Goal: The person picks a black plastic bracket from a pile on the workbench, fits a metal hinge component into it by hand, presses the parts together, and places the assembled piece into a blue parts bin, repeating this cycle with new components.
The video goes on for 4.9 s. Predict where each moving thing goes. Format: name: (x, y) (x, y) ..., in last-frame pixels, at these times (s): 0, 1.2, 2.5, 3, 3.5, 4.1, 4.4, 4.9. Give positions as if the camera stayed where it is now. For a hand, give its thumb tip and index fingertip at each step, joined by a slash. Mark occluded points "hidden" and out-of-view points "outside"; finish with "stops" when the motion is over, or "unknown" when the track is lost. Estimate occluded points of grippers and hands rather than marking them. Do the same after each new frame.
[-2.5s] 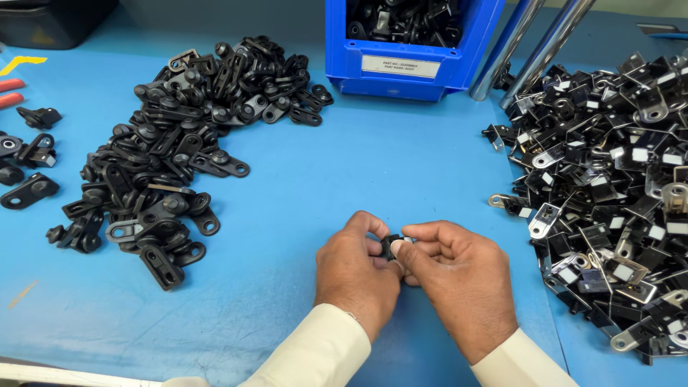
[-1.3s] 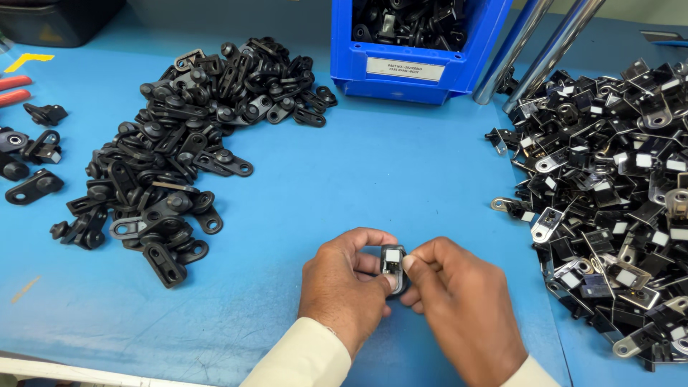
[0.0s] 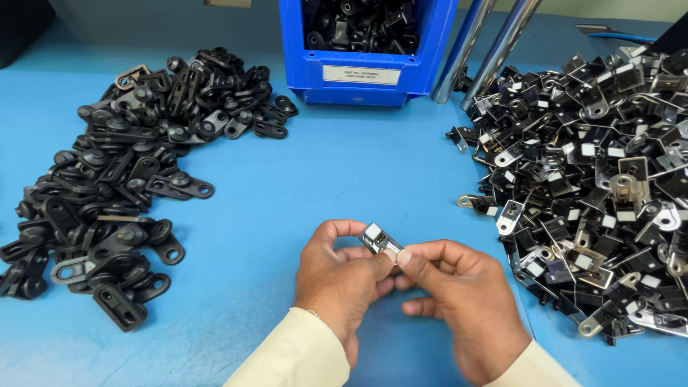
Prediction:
black plastic bracket: (381, 247) (384, 271) (395, 285) (403, 280) (426, 285) (448, 288) (453, 283) (451, 275)
metal hinge with white pad: (380, 240) (386, 275) (398, 290) (406, 284) (428, 289) (447, 287) (457, 281) (444, 276)
left hand: (393, 247)/(369, 231) (381, 280)/(379, 273) (405, 292)/(388, 281) (410, 288)/(393, 283) (442, 302)/(427, 288) (446, 290)/(450, 295) (466, 310)/(446, 269) (442, 312)/(427, 277)
right hand: (409, 254)/(401, 264) (396, 275)/(386, 291) (413, 291)/(400, 302) (415, 291)/(409, 296) (450, 288)/(440, 277) (471, 274)/(457, 278) (476, 272)/(466, 277) (460, 255)/(457, 257)

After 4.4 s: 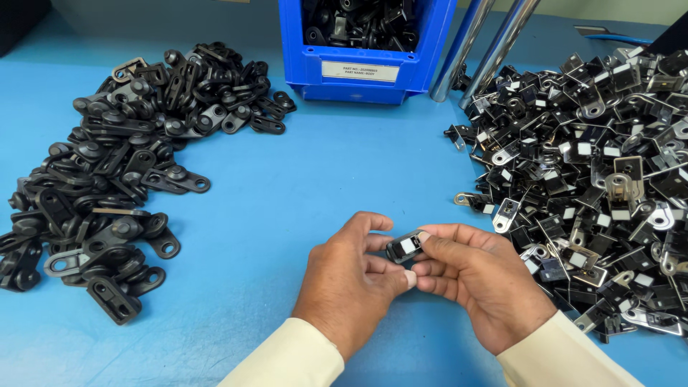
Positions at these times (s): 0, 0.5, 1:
black plastic bracket: (404, 249) (404, 242) outside
metal hinge with white pad: (407, 246) (396, 243) outside
left hand: (409, 273)/(392, 229) (384, 277)/(373, 241) (271, 203)/(268, 196)
right hand: (429, 236)/(419, 243) (410, 215)/(409, 219) (443, 180)/(437, 168)

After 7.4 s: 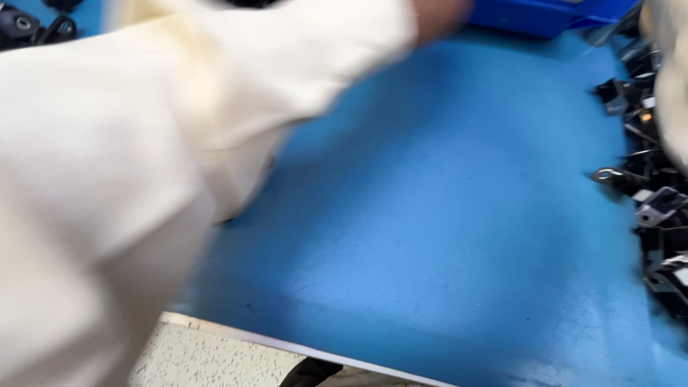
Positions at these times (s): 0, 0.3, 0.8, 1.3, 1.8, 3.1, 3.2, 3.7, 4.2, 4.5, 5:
black plastic bracket: hidden hidden (384, 90) (470, 228) (466, 225) (444, 229) (447, 231) (471, 244) (474, 254) (473, 254) (475, 247)
metal hinge with white pad: hidden hidden (560, 211) (560, 211) (560, 211) (504, 198) (506, 202) (497, 227) (487, 240) (482, 236) (482, 233)
right hand: (581, 37)/(586, 20) (530, 169)/(527, 141) (478, 260)/(476, 239) (503, 233)/(490, 225) (475, 228)/(467, 212) (501, 206)/(515, 193) (501, 210)/(518, 195) (491, 238)/(497, 225) (479, 244)/(496, 229) (477, 244)/(488, 226) (480, 239)/(484, 222)

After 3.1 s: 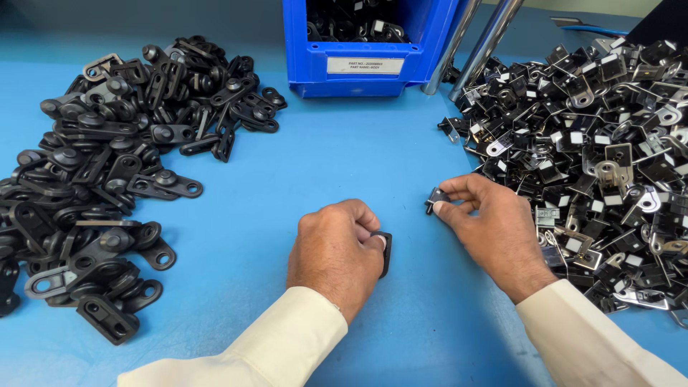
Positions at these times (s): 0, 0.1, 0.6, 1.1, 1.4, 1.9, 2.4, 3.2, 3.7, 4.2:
black plastic bracket: (383, 254) (387, 256) (419, 262) (427, 273) (427, 272) (426, 263) (418, 240) (416, 245) (427, 254) (417, 250)
metal hinge with white pad: (436, 200) (440, 204) (440, 234) (434, 251) (429, 249) (428, 245) (429, 240) (423, 245) (428, 246) (420, 243)
left hand: (376, 242)/(374, 235) (381, 241)/(378, 237) (404, 247)/(401, 251) (406, 252)/(404, 257) (407, 247)/(405, 257) (413, 249)/(408, 244) (419, 248)/(417, 230) (420, 251)/(413, 234) (433, 253)/(426, 234) (419, 250)/(417, 228)
right hand: (437, 210)/(446, 192) (439, 214)/(450, 194) (438, 248)/(440, 231) (428, 259)/(441, 237) (427, 259)/(432, 236) (429, 253)/(426, 233) (430, 239)/(428, 236) (430, 235)/(430, 235) (436, 241)/(433, 255) (433, 251)/(430, 245)

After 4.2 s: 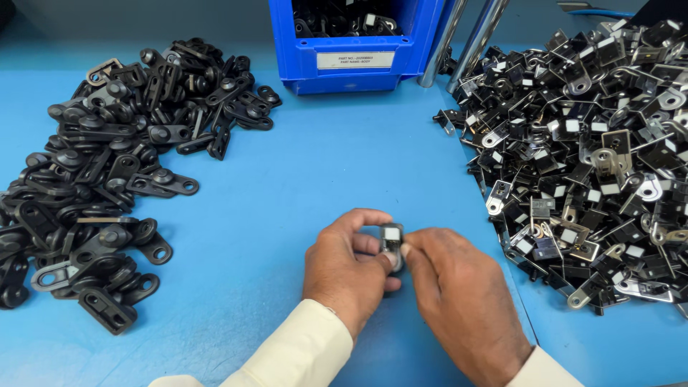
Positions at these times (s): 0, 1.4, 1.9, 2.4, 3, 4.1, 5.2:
black plastic bracket: (391, 252) (377, 226) (399, 234) (397, 231) (400, 229) (398, 236) hidden
metal hinge with white pad: (391, 243) (376, 221) (400, 234) (404, 232) (406, 230) (400, 233) hidden
black plastic bracket: (174, 183) (174, 183) (174, 183) (174, 183) (174, 183) (174, 183) (195, 180)
left hand: (393, 252)/(392, 224) (386, 225)/(360, 216) (390, 221)/(392, 233) (400, 221)/(394, 222) (402, 222)/(390, 223) (403, 237)/(395, 229) (199, 193)/(199, 168)
right hand: (410, 253)/(409, 245) (403, 239)/(396, 238) (420, 223)/(410, 240) (420, 229)/(410, 238) (414, 237)/(402, 249) (409, 219)/(404, 229) (434, 240)/(424, 238)

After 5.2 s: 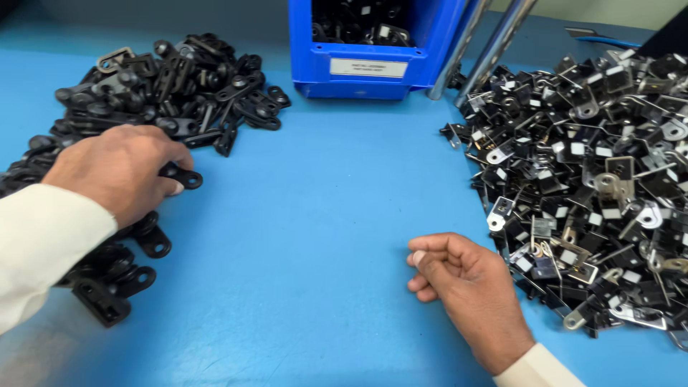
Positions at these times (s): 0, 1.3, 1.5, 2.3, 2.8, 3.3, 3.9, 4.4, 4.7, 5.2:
black plastic bracket: (181, 175) (376, 260) (377, 260) (387, 265) (389, 258) (394, 256) (399, 240) (403, 251) (403, 239) (403, 234)
metal hinge with white pad: (454, 134) (413, 183) (410, 183) (403, 252) (406, 249) (410, 244) (422, 237) (426, 243) (427, 234) (428, 223)
left hand: (181, 189)/(184, 163) (371, 243)/(356, 239) (375, 245)/(362, 241) (370, 249)/(366, 261) (380, 245)/(369, 264) (384, 257)/(375, 257) (408, 253)/(392, 229) (395, 240)/(380, 230) (416, 249)/(400, 235) (411, 233)/(396, 210)
right hand: (421, 256)/(411, 252) (421, 180)/(425, 168) (415, 186)/(426, 171) (396, 255)/(403, 237) (399, 259)/(407, 232) (397, 253)/(400, 225) (420, 232)/(415, 238) (417, 232)/(414, 232) (420, 227)/(418, 228) (430, 217)/(424, 235)

